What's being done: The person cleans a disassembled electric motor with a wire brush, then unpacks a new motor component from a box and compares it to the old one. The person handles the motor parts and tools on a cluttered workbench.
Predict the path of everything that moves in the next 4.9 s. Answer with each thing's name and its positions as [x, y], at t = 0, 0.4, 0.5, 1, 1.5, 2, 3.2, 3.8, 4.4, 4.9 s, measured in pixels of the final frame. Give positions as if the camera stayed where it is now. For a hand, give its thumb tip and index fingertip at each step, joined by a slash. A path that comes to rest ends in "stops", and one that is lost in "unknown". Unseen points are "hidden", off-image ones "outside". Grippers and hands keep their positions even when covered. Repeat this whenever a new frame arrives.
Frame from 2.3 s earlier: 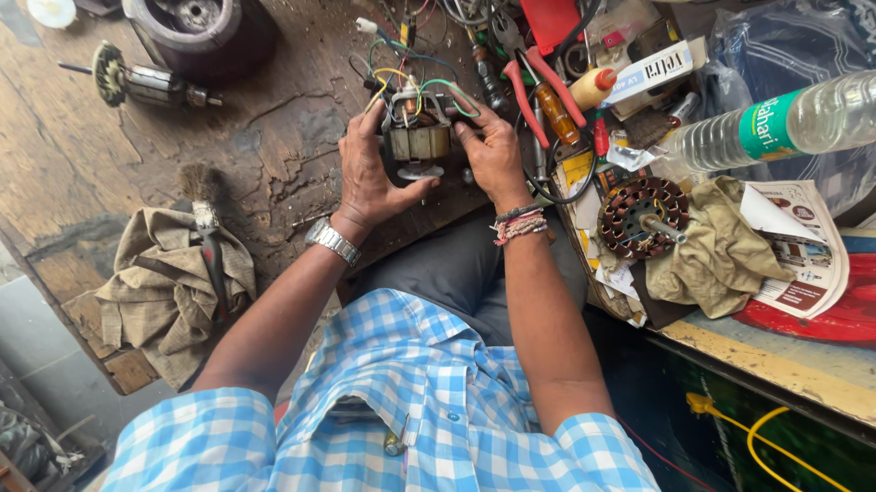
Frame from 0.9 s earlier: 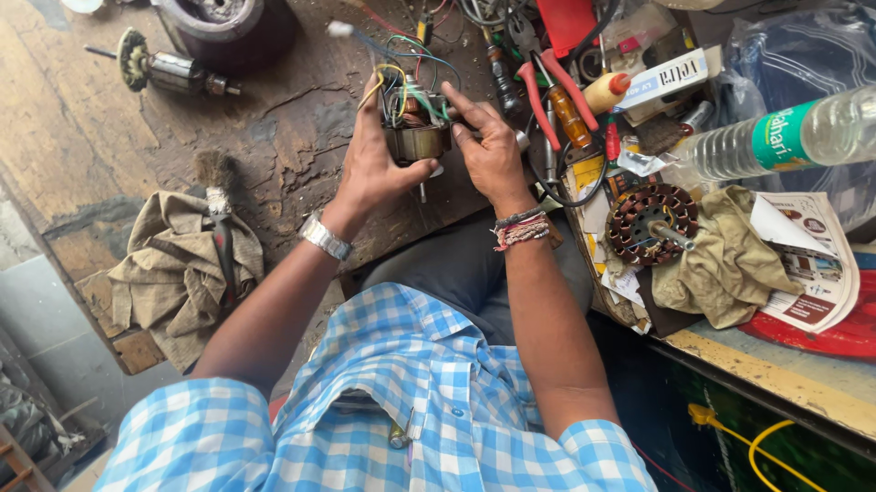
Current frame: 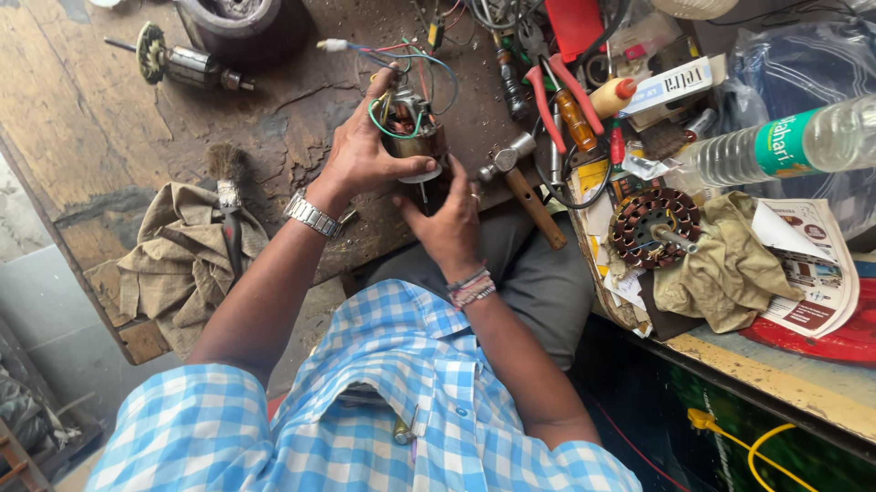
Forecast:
motor stator with coloured wires: [413, 138] [402, 126] [402, 128] [396, 118] [358, 91] [365, 90] [342, 92] [330, 104] [339, 105] [325, 112]
blue rotor with white fan: [420, 172] [422, 153] [422, 154] [423, 152] [439, 196] [434, 195] [432, 194] [425, 192] [390, 189] [389, 201]
left hand: [431, 172]/[391, 64] [418, 137]/[371, 62] [410, 134]/[372, 71] [396, 127]/[366, 75] [308, 60]/[372, 64] [318, 56]/[370, 54] [317, 64]/[339, 48] [351, 144]/[296, 39] [369, 140]/[309, 41] [348, 159]/[280, 51]
right hand: [392, 194]/[451, 146] [385, 166]/[450, 125] [387, 170]/[448, 129] [411, 182]/[454, 158] [449, 215]/[457, 193] [446, 213]/[455, 187] [446, 211]/[453, 189] [438, 213]/[450, 189] [398, 217]/[428, 175] [393, 240]/[427, 179]

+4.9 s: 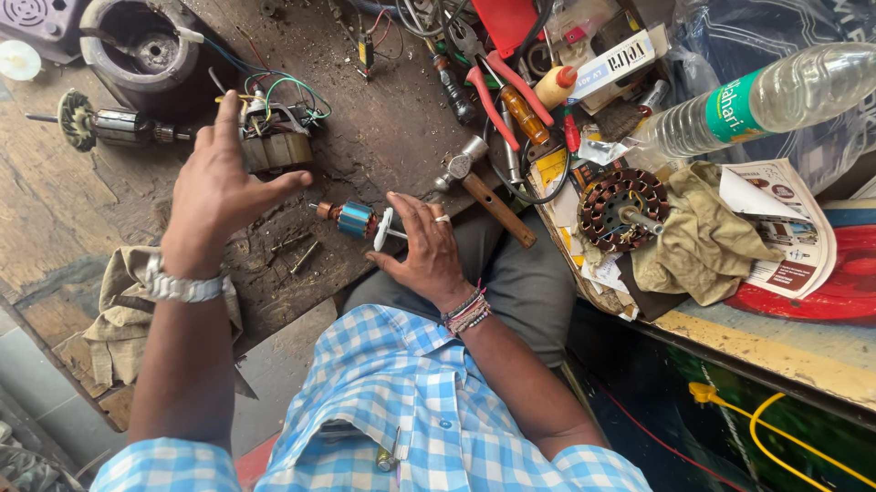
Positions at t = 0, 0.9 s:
left hand: [308, 185]/[219, 89] [193, 133]/[173, 128]
right hand: [370, 257]/[393, 192] [392, 243]/[409, 198]

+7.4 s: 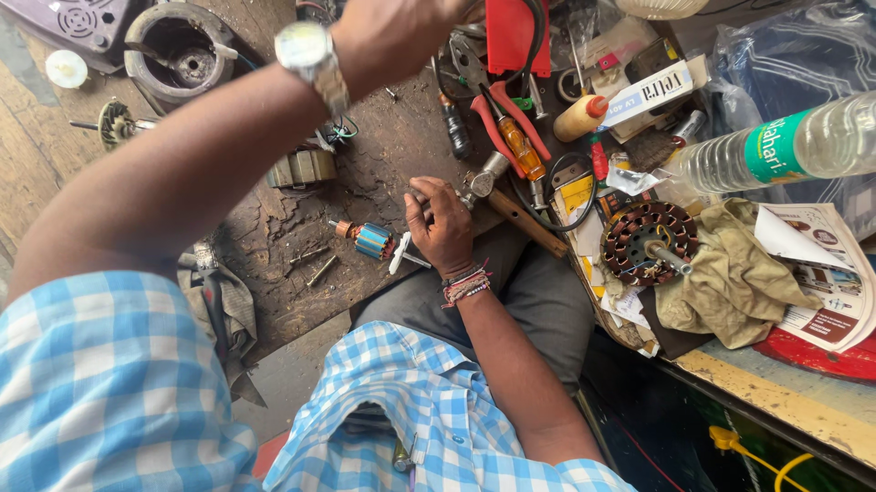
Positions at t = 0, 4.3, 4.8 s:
black power cable: [537, 48] hidden [516, 41]
black-handled screwdriver: [456, 128] [560, 115] [543, 103]
right hand: [403, 189]/[409, 172] [561, 156]/[570, 130] [549, 221]/[550, 208]

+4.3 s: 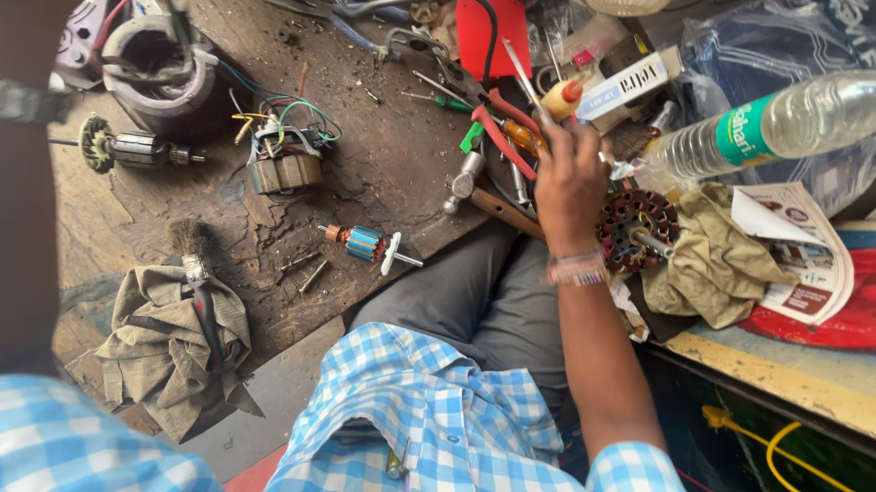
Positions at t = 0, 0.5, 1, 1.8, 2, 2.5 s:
black power cable: hidden [492, 43] [491, 47] [480, 171] [459, 144] [499, 122]
black-handled screwdriver: [539, 112] [522, 101] stops
right hand: [542, 153]/[550, 127] [535, 217]/[535, 205] [562, 216]/[555, 210] [470, 220]/[483, 185] [506, 238]/[554, 174] [576, 229]/[582, 210]

